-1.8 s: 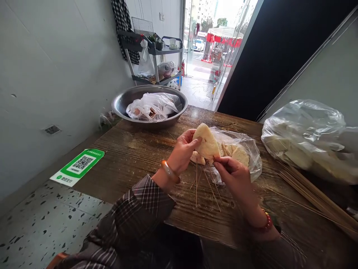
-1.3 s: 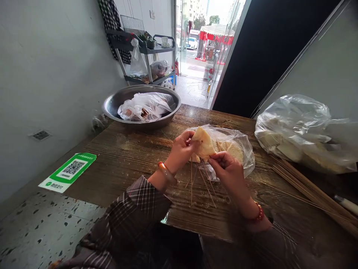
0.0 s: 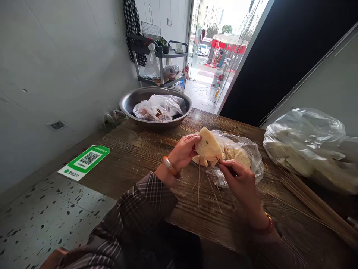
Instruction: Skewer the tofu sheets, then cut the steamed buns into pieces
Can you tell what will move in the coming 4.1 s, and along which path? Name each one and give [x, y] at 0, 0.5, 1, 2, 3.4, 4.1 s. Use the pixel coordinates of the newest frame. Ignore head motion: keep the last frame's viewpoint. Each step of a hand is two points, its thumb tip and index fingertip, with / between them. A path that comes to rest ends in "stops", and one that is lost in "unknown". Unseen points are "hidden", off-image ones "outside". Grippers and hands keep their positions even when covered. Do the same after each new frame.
pale flat bun slice: [208, 145] [212, 147] [206, 142] [231, 141] hidden hidden
thin bamboo skewer: [220, 162] [223, 164] [218, 159] [238, 155] hidden hidden
small clear plastic bag of slices: [237, 155] [237, 155] [237, 155] [237, 155] [226, 153] [231, 157]
left hand: [206, 138]/[206, 139] [211, 141]/[210, 145] [201, 134]/[201, 135] [194, 127]/[193, 128] unknown
right hand: [220, 165]/[218, 166] [219, 164]/[218, 165] [221, 164]/[216, 163] [238, 157]/[233, 157] [257, 153]/[251, 151] [281, 192]/[278, 190]

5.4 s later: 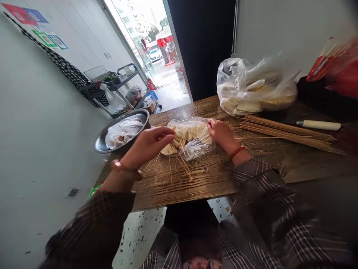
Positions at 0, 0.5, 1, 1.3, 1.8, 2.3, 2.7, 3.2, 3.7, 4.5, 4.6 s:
pale flat bun slice: hidden [206, 135] [204, 135] [177, 129] [177, 123] [170, 125] [168, 128] [171, 126] [175, 129] [179, 134] [179, 134]
thin bamboo skewer: [205, 130] [213, 121] [213, 121] [202, 123] [192, 131] [187, 136] [186, 139] [188, 139] [191, 137] stops
left hand: [175, 138]/[177, 137] [202, 135]/[198, 135] [207, 132]/[201, 130] [175, 126]/[173, 123] [175, 120]/[171, 113] [169, 122]/[167, 119] [169, 125]/[166, 121] [173, 126]/[169, 122] [176, 128]/[172, 124] [177, 130]/[178, 127] [177, 130]/[179, 127]
right hand: [208, 126]/[207, 127] [209, 117]/[207, 119] [211, 112]/[210, 116] [202, 121]/[201, 124] [192, 134]/[189, 134] [190, 139]/[186, 138] [189, 142]/[185, 142] [190, 140]/[187, 141] [190, 139]/[189, 140] [190, 141]/[193, 139] [190, 141]/[195, 139]

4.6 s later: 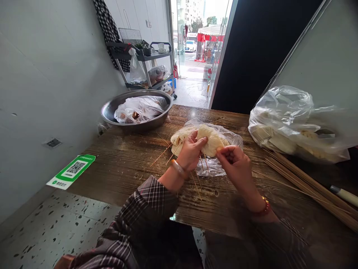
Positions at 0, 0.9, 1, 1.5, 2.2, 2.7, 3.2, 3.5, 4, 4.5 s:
pale flat bun slice: [210, 141] [203, 136] [205, 137] [206, 139] [206, 141] [204, 137] [203, 135] [204, 135] [225, 126] [228, 127]
thin bamboo skewer: [220, 152] [216, 153] [216, 153] [218, 153] [218, 154] [216, 155] [216, 152] [215, 151] [231, 143] [235, 143]
left hand: [213, 137]/[209, 132] [201, 128]/[197, 128] [203, 129]/[199, 130] [205, 132]/[202, 130] [203, 132]/[203, 131] [203, 130]/[200, 126] [202, 128]/[198, 125] [201, 128]/[197, 125] [192, 126]/[192, 124] [197, 128]/[196, 120]
right hand: [217, 154]/[220, 154] [215, 155]/[213, 158] [215, 155]/[214, 158] [216, 155]/[214, 157] [215, 156]/[214, 157] [213, 157]/[211, 156] [215, 154]/[211, 155] [214, 153]/[210, 154] [232, 146]/[227, 146] [236, 146]/[229, 147]

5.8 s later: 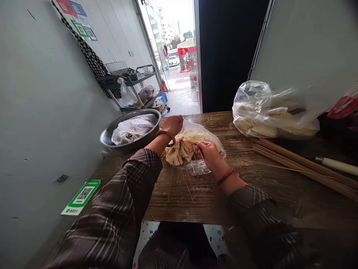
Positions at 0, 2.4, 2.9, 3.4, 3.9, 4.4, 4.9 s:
pale flat bun slice: hidden hidden hidden hidden [191, 139] [183, 135] [177, 139]
thin bamboo skewer: hidden hidden hidden hidden [242, 136] [226, 134] [193, 152]
right hand: [192, 142]/[193, 148] [235, 141]/[229, 140] [234, 142]/[228, 140] [235, 141]/[229, 139] [240, 139]/[234, 133] [224, 135]/[220, 129] [197, 157]/[192, 155]

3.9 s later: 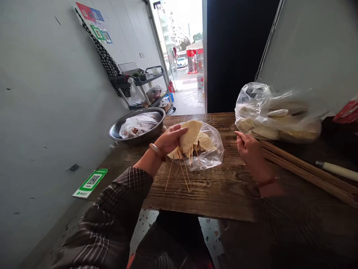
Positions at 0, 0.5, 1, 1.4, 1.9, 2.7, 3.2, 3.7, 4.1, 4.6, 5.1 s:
pale flat bun slice: [190, 134] [183, 131] [177, 134] [176, 132] [177, 132] [181, 132] [184, 136] [185, 139] [186, 140] [189, 140] [184, 138]
thin bamboo skewer: [239, 135] [222, 131] [191, 147] [191, 149] [192, 149] [195, 149] [197, 149] [196, 148] [196, 150] [199, 151] [196, 150]
left hand: [189, 130]/[187, 130] [182, 130]/[178, 128] [177, 134]/[176, 130] [177, 134]/[174, 131] [178, 133]/[174, 130] [183, 135]/[179, 132] [186, 138]/[183, 135] [183, 136]/[182, 134] [185, 139]/[185, 135] [187, 140]/[188, 136] [178, 134]/[180, 132]
right hand: [237, 138]/[233, 132] [220, 131]/[217, 126] [194, 152]/[190, 150] [194, 154]/[189, 152] [194, 153]/[190, 152] [196, 152]/[193, 152] [196, 151]/[194, 151] [197, 152]/[191, 147] [196, 153]/[193, 151] [196, 152]/[197, 153] [196, 153]/[193, 154]

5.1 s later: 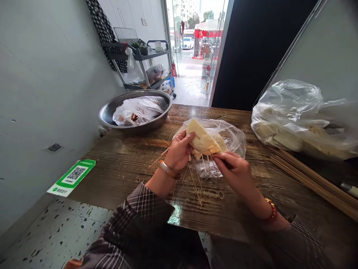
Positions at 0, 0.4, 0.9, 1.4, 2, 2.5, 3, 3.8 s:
pale flat bun slice: [202, 137] [203, 139] [207, 140] [204, 142] [208, 141] [196, 134] [200, 135] [233, 117]
thin bamboo skewer: [215, 155] [215, 156] [218, 155] [216, 157] [216, 156] [211, 155] [211, 155] [243, 140]
left hand: [198, 133]/[197, 130] [198, 133]/[197, 130] [204, 138]/[203, 133] [196, 135]/[196, 132] [202, 136]/[204, 133] [191, 127]/[195, 123] [200, 135]/[200, 127] [200, 141]/[202, 129]
right hand: [215, 159]/[211, 159] [216, 158]/[212, 158] [217, 157]/[212, 157] [215, 159]/[210, 159] [215, 157]/[212, 160] [214, 161]/[209, 157] [215, 159]/[210, 157] [244, 146]/[238, 142]

